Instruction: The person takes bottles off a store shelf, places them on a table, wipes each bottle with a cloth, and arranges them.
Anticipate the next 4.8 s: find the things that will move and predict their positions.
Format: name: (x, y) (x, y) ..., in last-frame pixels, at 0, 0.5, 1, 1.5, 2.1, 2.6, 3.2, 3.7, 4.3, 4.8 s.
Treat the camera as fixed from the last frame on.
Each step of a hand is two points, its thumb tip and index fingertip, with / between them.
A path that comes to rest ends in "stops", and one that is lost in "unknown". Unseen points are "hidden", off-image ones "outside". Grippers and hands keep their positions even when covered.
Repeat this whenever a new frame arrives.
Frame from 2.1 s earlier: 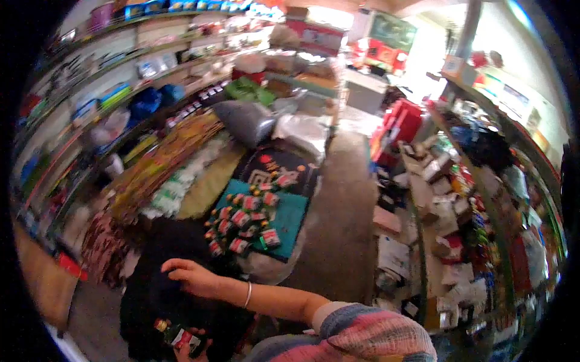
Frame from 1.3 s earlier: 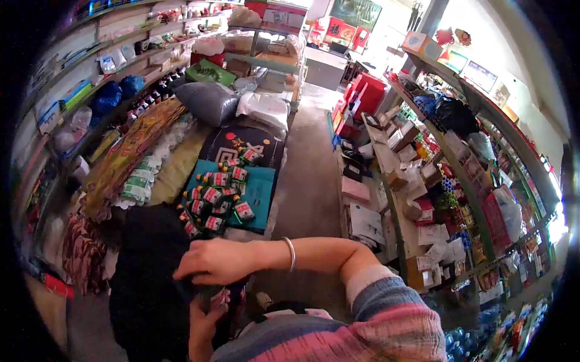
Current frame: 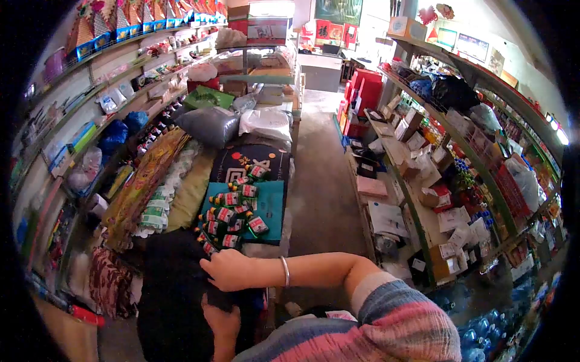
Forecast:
dark blue wiping cloth: (227, 291) (208, 217) (213, 280) (207, 276) (243, 290) (237, 283) (201, 268) (244, 269) (249, 296) (243, 276)
small green bottle with red label: hidden (202, 298) (195, 286) (198, 284) (217, 291) (218, 291) (227, 287) (234, 284) hidden hidden
left hand: (233, 306)/(213, 290) (206, 302)/(201, 289) (184, 289)/(202, 268) (193, 287)/(186, 273) (198, 276)/(192, 263) (206, 274)/(203, 280) (185, 266)/(186, 261) (207, 275)/(207, 281) (210, 278)/(200, 275) (203, 274)/(194, 263)
right hand: (213, 281)/(207, 266) (226, 196)/(207, 204) (218, 295)/(201, 258) (215, 301)/(202, 258) (232, 283)/(223, 275) (231, 278)/(224, 263) (220, 292)/(202, 267) (235, 275)/(223, 281) (227, 270)/(209, 272) (229, 269)/(225, 251)

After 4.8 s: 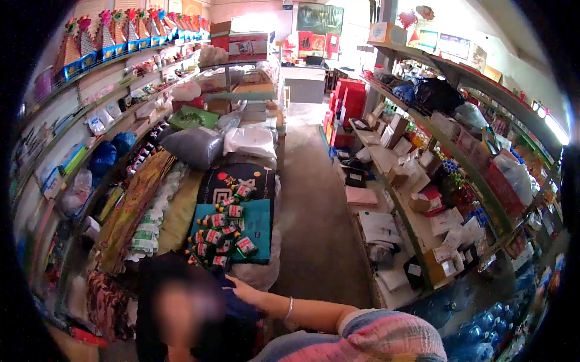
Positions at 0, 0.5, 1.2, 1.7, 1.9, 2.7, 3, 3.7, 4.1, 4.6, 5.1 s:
dark blue wiping cloth: (231, 299) (221, 279) (207, 282) (212, 291) (207, 286) (189, 289) (182, 304) (235, 327) (241, 304) (268, 268) (298, 248)
small green bottle with red label: hidden (193, 279) (207, 303) (209, 313) (208, 313) (172, 292) (167, 294) (179, 326) (172, 318) stops
left hand: (192, 298)/(183, 288) (203, 286)/(196, 277) (198, 305)/(208, 294) (206, 312)/(197, 307) (215, 314)/(200, 305) (166, 309)/(172, 292) (152, 316)/(167, 295) (180, 327)/(178, 325) (180, 319)/(167, 321) (220, 276)/(209, 267) (256, 245)/(233, 239)
right hand: (217, 292)/(213, 275) (218, 272)/(227, 265) (210, 289)/(188, 258) (203, 284)/(199, 270) (201, 272)/(199, 271) (207, 318)/(184, 299) (207, 326)/(188, 320) (242, 326)/(236, 318) (251, 304)/(242, 292) (281, 266)/(267, 260) (304, 242)/(299, 240)

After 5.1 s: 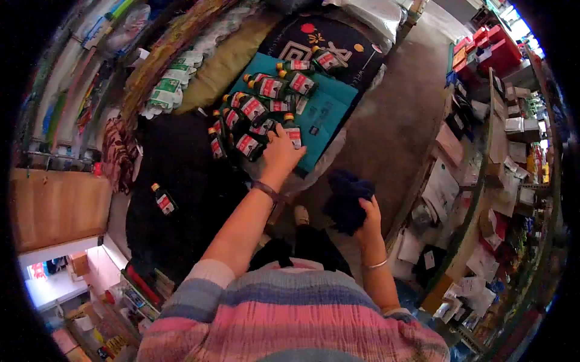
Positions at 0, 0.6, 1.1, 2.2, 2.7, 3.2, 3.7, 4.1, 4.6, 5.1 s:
dark blue wiping cloth: (348, 199) (389, 141) (261, 173) (285, 21) (223, 77) (297, 81) (228, 43) (235, 81) (235, 149) (306, 121)
small green bottle with red label: (292, 135) (298, 158) (246, 196) (253, 62) (241, 55) (216, 74) (225, 80) (216, 98) (151, 161) (164, 169)
left hand: (303, 148)/(276, 126) (293, 186)/(296, 150) (241, 219)/(248, 183) (237, 65)/(248, 55) (208, 103)/(231, 80) (194, 78)/(221, 63) (226, 93)/(218, 78) (221, 104)/(224, 100) (160, 158)/(139, 166) (190, 149)/(172, 141)
right hand: (360, 199)/(358, 187) (360, 181)/(365, 142) (262, 178)/(248, 161) (282, 57)/(277, 15) (251, 124)/(224, 112) (317, 55)/(299, 51) (234, 79)/(226, 44) (231, 103)/(224, 81) (238, 141)/(230, 122) (330, 94)/(310, 88)

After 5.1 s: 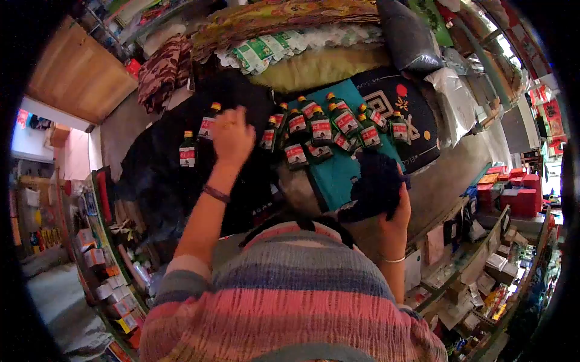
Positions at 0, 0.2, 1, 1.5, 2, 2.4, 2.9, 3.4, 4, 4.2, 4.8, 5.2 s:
dark blue wiping cloth: (373, 186) (390, 181) (385, 160) (356, 170) (364, 156) (407, 177) (401, 174) (390, 169) (352, 193) (345, 188) (354, 167) (353, 156)
small green bottle with red label: (268, 137) (270, 133) (279, 130) (307, 187) (336, 167) (342, 157) (386, 151) (381, 168) (335, 173) (330, 168) (341, 172) (331, 157)
left hand: (251, 127)/(241, 108) (277, 144)/(263, 129) (268, 130)/(284, 122) (317, 192)/(328, 167) (342, 186)/(350, 147) (329, 154)/(342, 144) (367, 185)/(372, 159) (369, 201)/(384, 176) (342, 172)/(336, 160) (335, 164)/(329, 153) (348, 183)/(345, 172) (333, 164)/(327, 153)
right hand: (406, 182)/(392, 162) (422, 195)/(408, 163) (366, 148)/(371, 123) (350, 165)/(356, 139) (362, 154)/(369, 136) (404, 169)/(417, 153) (384, 153)/(423, 139) (378, 152)/(387, 134) (339, 194)/(333, 169) (339, 188)/(332, 167) (341, 154)/(341, 152) (337, 154)/(338, 145)

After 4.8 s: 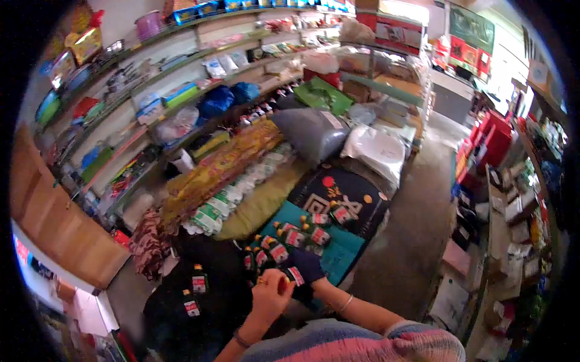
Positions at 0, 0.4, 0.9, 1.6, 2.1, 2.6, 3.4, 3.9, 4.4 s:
dark blue wiping cloth: (304, 269) (305, 261) (298, 265) (292, 281) (292, 281) (315, 269) (346, 251) (319, 261) (316, 255)
small green bottle with red label: (290, 278) (281, 271) (277, 271) (161, 297) (176, 310) stops
small green bottle with red label: (276, 252) (276, 252) (276, 252) (276, 252) (276, 252) (276, 252) (285, 250) (295, 278) (300, 275)
left hand: (293, 283)/(284, 277) (277, 276)/(269, 272) (274, 275)/(265, 269) (152, 291)/(151, 288) (167, 298)/(168, 293) (275, 260)/(260, 249) (297, 263)/(280, 237) (283, 292)/(294, 267) (306, 300)/(295, 260)
right hand: (288, 266)/(289, 264) (292, 265)/(289, 259) (292, 274)/(291, 261) (277, 275)/(278, 269) (279, 275)/(279, 267) (308, 260)/(303, 255) (331, 248)/(329, 238) (307, 253)/(300, 252) (308, 252)/(300, 240)

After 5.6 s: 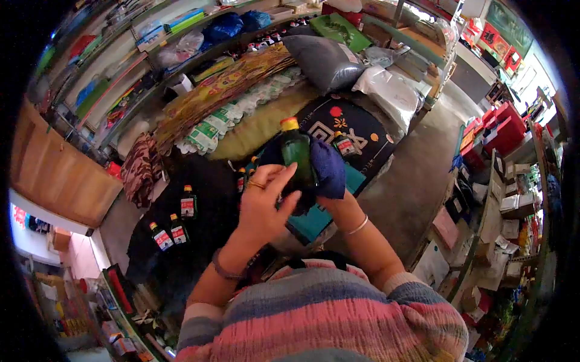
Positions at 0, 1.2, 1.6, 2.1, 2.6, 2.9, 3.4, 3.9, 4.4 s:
dark blue wiping cloth: (324, 170) (279, 207) (284, 205) (305, 212) (308, 205) (318, 200) (334, 193) (290, 179) (298, 184)
small green bottle with red label: (296, 158) (264, 192) (182, 196) (158, 217) (163, 218) stops
small green bottle with red label: (241, 182) (241, 182) (241, 182) (241, 182) (241, 182) (241, 182) (245, 180) (264, 206) (266, 204)
left hand: (289, 187)/(285, 157) (265, 192)/(247, 182) (181, 198)/(172, 192) (161, 223)/(160, 218) (175, 227)/(167, 220) (245, 195)/(231, 186) (249, 180)/(241, 174) (248, 193)/(258, 191) (269, 211)/(256, 193)
right hand: (296, 170)/(298, 146) (256, 187)/(254, 183) (273, 189)/(273, 186) (298, 191)/(295, 199) (291, 197)/(296, 191) (306, 185)/(308, 190) (317, 191)/(321, 190) (283, 179)/(279, 172) (288, 177)/(284, 164)

